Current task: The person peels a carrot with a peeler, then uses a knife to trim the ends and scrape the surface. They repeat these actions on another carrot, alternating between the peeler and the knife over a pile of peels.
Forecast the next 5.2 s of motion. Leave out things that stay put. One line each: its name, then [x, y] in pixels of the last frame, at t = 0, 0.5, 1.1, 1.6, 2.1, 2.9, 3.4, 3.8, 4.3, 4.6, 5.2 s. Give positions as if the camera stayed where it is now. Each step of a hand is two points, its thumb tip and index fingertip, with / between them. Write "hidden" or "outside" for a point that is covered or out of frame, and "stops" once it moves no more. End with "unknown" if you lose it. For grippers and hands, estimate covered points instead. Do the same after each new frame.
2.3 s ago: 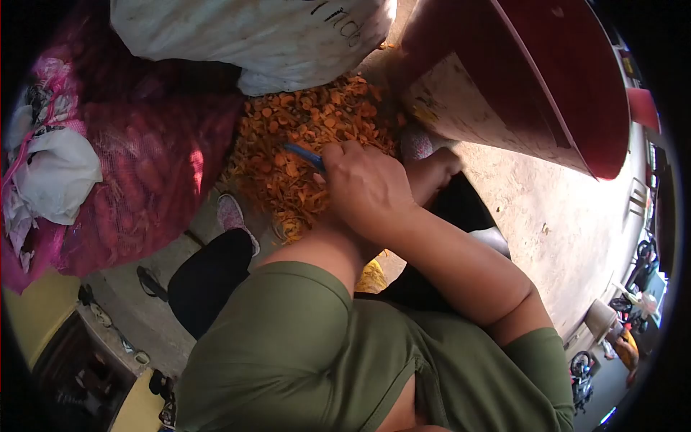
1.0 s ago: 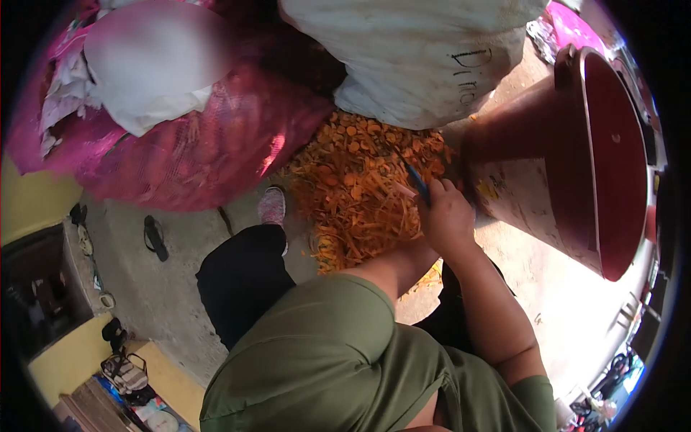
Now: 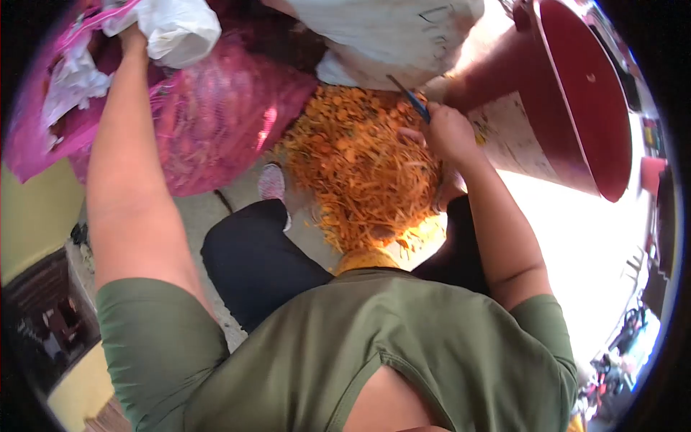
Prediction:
blue-handled knife: [417, 105] [440, 118] [489, 193] [497, 198] [484, 176] [465, 84] [431, 112] [433, 116] [400, 131] [398, 130] [435, 97]
pink Y-shaped peeler: [412, 136] hidden hidden hidden hidden [428, 125] [403, 170] [404, 169] [388, 194] [382, 190] [410, 148]
thick carrot: hidden hidden hidden [133, 106] [308, 148] [372, 186] [364, 190] [368, 196] [369, 199] [362, 191] [362, 192]
left hand: [155, 12]/[149, 7] [145, 31]/[140, 30] [134, 34]/[140, 32] [122, 119]/[134, 109] [316, 165]/[321, 147] [367, 159]/[383, 175] [361, 166]/[379, 177] [366, 169]/[383, 180] [364, 174]/[382, 184] [358, 166]/[377, 176] [357, 168]/[375, 183]
right hand: [411, 129]/[430, 119] [451, 123]/[458, 118] [499, 209]/[494, 209] [505, 218]/[498, 220] [494, 187]/[496, 190] [438, 102]/[450, 107] [410, 143]/[424, 144] [409, 145]/[423, 139] [388, 161]/[406, 155] [384, 153]/[399, 151] [414, 111]/[428, 120]

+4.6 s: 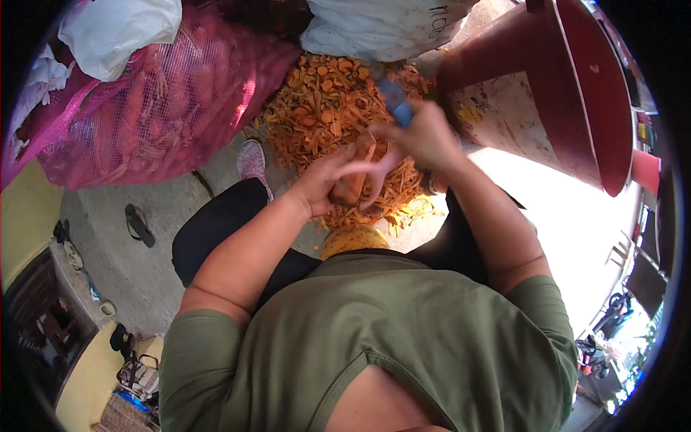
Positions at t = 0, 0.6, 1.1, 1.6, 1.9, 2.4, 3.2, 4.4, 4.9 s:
blue-handled knife: [396, 103] [437, 69] [391, 103] [400, 95] [388, 106] [452, 63] [433, 72] [404, 101] [423, 82]
pink Y-shaped peeler: [377, 170] [407, 123] [375, 176] [386, 164] [378, 176] [418, 110] [407, 126] [391, 150] [408, 133]
thick carrot: [354, 171] [354, 171] [352, 172] [356, 182] [354, 176] [355, 174] [358, 182] stops
left hand: [349, 143]/[370, 153] [348, 145]/[368, 161] [351, 139]/[370, 152] [356, 150]/[375, 157] [351, 144]/[368, 156] [351, 146]/[368, 162] [359, 157]/[374, 160] [357, 155]/[370, 159] [359, 151]/[378, 158]
right hand: [379, 128]/[396, 127] [413, 83]/[429, 93] [372, 129]/[389, 125] [385, 116]/[405, 118] [382, 117]/[400, 119] [427, 77]/[443, 91] [414, 89]/[430, 97] [398, 127]/[418, 130] [412, 114]/[430, 119]

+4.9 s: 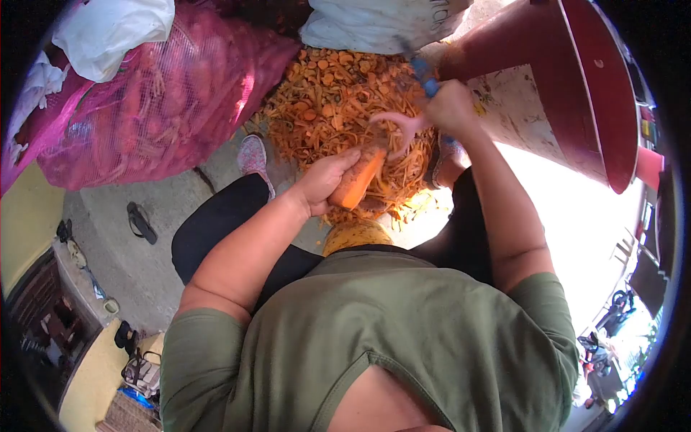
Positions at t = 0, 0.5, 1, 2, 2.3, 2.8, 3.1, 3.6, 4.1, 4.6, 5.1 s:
blue-handled knife: [424, 75] [426, 71] [449, 63] [444, 64] [447, 63] [436, 69] [422, 78] [439, 68] [436, 67] [405, 91] [423, 78]
pink Y-shaped peeler: [409, 126] [410, 124] [424, 106] [419, 111] [420, 109] [413, 117] [407, 128] [419, 113] [414, 116] [392, 151] [409, 130]
left hand: [359, 145]/[379, 152] [354, 147]/[373, 157] [350, 146]/[374, 160] [353, 149]/[373, 167] [350, 145]/[369, 157] [355, 141]/[375, 151] [358, 147]/[375, 162] [358, 147]/[375, 157] [355, 149]/[370, 164] [349, 143]/[369, 151] [356, 146]/[373, 163]
right hand: [414, 107]/[432, 113] [422, 99]/[441, 108] [438, 88]/[453, 97] [431, 91]/[450, 100] [434, 93]/[448, 103] [427, 100]/[442, 109] [414, 111]/[433, 109] [426, 96]/[448, 104] [421, 101]/[439, 108] [404, 121]/[417, 126] [416, 104]/[433, 111]

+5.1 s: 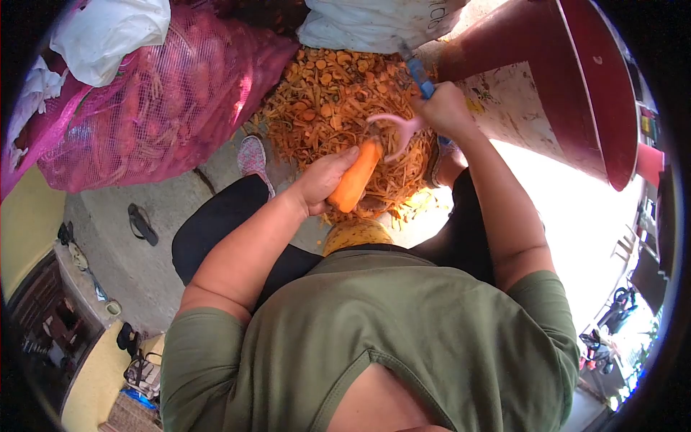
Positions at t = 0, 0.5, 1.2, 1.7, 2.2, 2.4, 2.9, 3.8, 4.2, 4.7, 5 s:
blue-handled knife: [420, 77] [434, 68] [381, 137] [377, 135] [381, 141] [396, 130] [388, 142] [360, 149] [369, 149] [372, 145] [389, 143]
pink Y-shaped peeler: [407, 129] [410, 117] [394, 166] [390, 158] [394, 179] [395, 188] [384, 193] hidden hidden hidden [396, 189]
thick carrot: [355, 175] [352, 173] [338, 157] [341, 159] [358, 157] [331, 163] [365, 183] [331, 168] [339, 162] [342, 170] [350, 157]
left hand: [354, 146]/[370, 163] [347, 143]/[369, 163] [355, 155]/[348, 145] [359, 157]/[355, 153] [373, 169]/[366, 147] [350, 153]/[339, 135] [377, 194]/[371, 170] [352, 173]/[351, 161] [358, 169]/[354, 160] [361, 176]/[357, 169] [368, 170]/[361, 150]
right hand: [413, 102]/[430, 110] [417, 100]/[434, 108] [391, 163]/[409, 149] [402, 146]/[406, 141] [397, 160]/[405, 156] [394, 164]/[411, 155] [383, 175]/[387, 148] [401, 182]/[367, 146] [400, 182]/[375, 147] [402, 178]/[381, 142] [400, 180]/[397, 137]

